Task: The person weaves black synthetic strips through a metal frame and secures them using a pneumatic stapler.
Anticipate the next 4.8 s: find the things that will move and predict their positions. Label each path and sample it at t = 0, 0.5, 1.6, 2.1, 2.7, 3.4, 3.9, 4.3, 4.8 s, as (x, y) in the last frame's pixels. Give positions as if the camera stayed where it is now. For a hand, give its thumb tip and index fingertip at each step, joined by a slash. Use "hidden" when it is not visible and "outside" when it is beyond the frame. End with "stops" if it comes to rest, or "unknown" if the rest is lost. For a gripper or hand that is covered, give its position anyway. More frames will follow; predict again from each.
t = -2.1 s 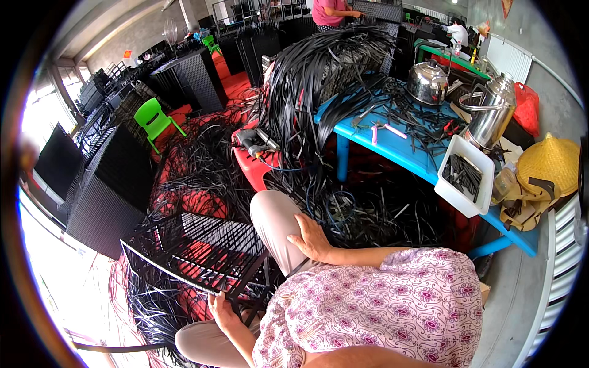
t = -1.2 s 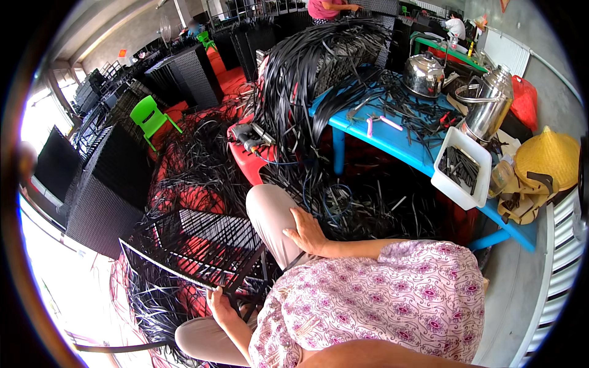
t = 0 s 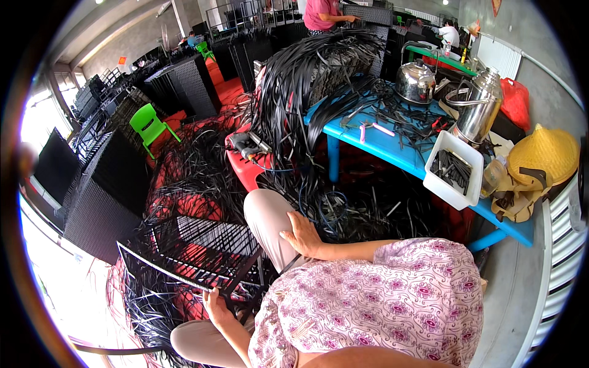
metal frame partly woven with black strips: (194, 252) (195, 250) (216, 267) (220, 269) (192, 240) (193, 245) (190, 251) (194, 259) (186, 255)
left hand: (215, 290)/(208, 282) (216, 291)/(208, 281) (216, 287)/(214, 279) (197, 299)/(216, 281) (218, 279)/(212, 270) (215, 287)/(215, 283) (216, 288)/(218, 289) (223, 290)/(225, 294) (224, 285)/(222, 294)
right hand: (283, 232)/(291, 210) (282, 232)/(290, 211) (226, 279)/(225, 276) (231, 290)/(228, 285) (224, 281)/(226, 277) (227, 288)/(214, 279) (225, 287)/(216, 280) (228, 286)/(220, 284) (229, 283)/(223, 280)

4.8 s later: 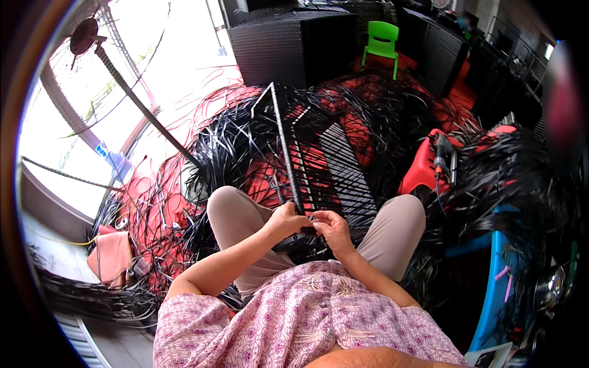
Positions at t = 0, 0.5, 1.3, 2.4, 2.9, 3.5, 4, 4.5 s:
metal frame partly woven with black strips: (318, 167) (327, 167) (319, 171) (315, 170) (304, 154) (308, 159) (316, 170) (319, 168)
left hand: (310, 222)/(298, 221) (309, 222)/(308, 215) (306, 224)/(302, 219) (314, 224)/(309, 216) (317, 225)/(305, 218) (320, 229)/(308, 224) (310, 218)/(302, 216) (308, 216)/(302, 215)
right hand: (315, 224)/(313, 216) (312, 223)/(312, 215) (340, 182)/(335, 172) (338, 197)/(342, 190) (271, 66)/(271, 54) (272, 107)/(266, 95) (420, 252)/(425, 247) (411, 251)/(410, 251)

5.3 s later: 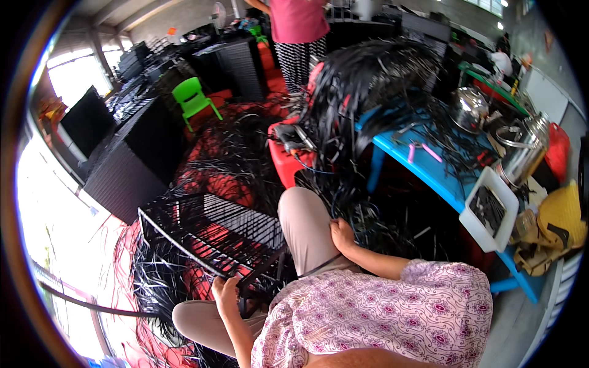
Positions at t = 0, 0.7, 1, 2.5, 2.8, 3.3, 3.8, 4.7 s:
right hand: (332, 222)/(331, 222) (334, 222)/(334, 222) (335, 220)/(335, 221) (241, 259)/(242, 265) (217, 237)/(217, 227) (222, 244)/(225, 232) (231, 243)/(232, 241) (324, 225)/(334, 212)

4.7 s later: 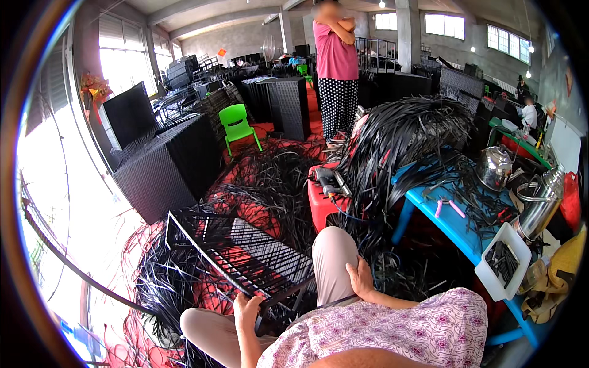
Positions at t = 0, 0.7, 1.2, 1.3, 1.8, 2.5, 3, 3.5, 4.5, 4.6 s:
right hand: (348, 266)/(358, 256) (349, 265)/(359, 256) (350, 265)/(360, 256) (350, 265)/(360, 256) (351, 265)/(360, 256) (350, 265)/(360, 255) (363, 225)/(376, 210) (324, 142)/(326, 123) (293, 135)/(295, 122) (293, 135)/(295, 123)

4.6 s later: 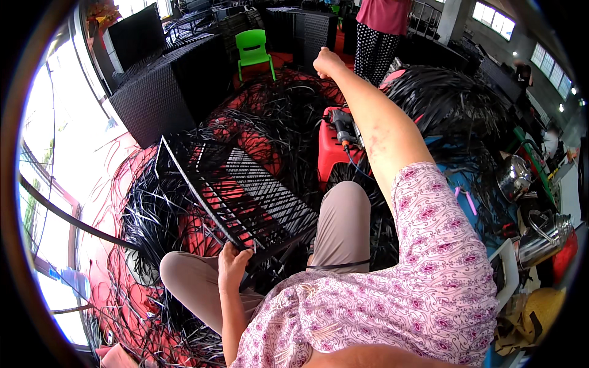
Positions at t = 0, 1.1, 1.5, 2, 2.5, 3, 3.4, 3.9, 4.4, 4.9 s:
right hand: (322, 68)/(325, 55) (321, 73)/(326, 61) (320, 75)/(321, 69) (329, 160)/(331, 140) (332, 178)/(340, 171) (326, 177)/(331, 172) stops

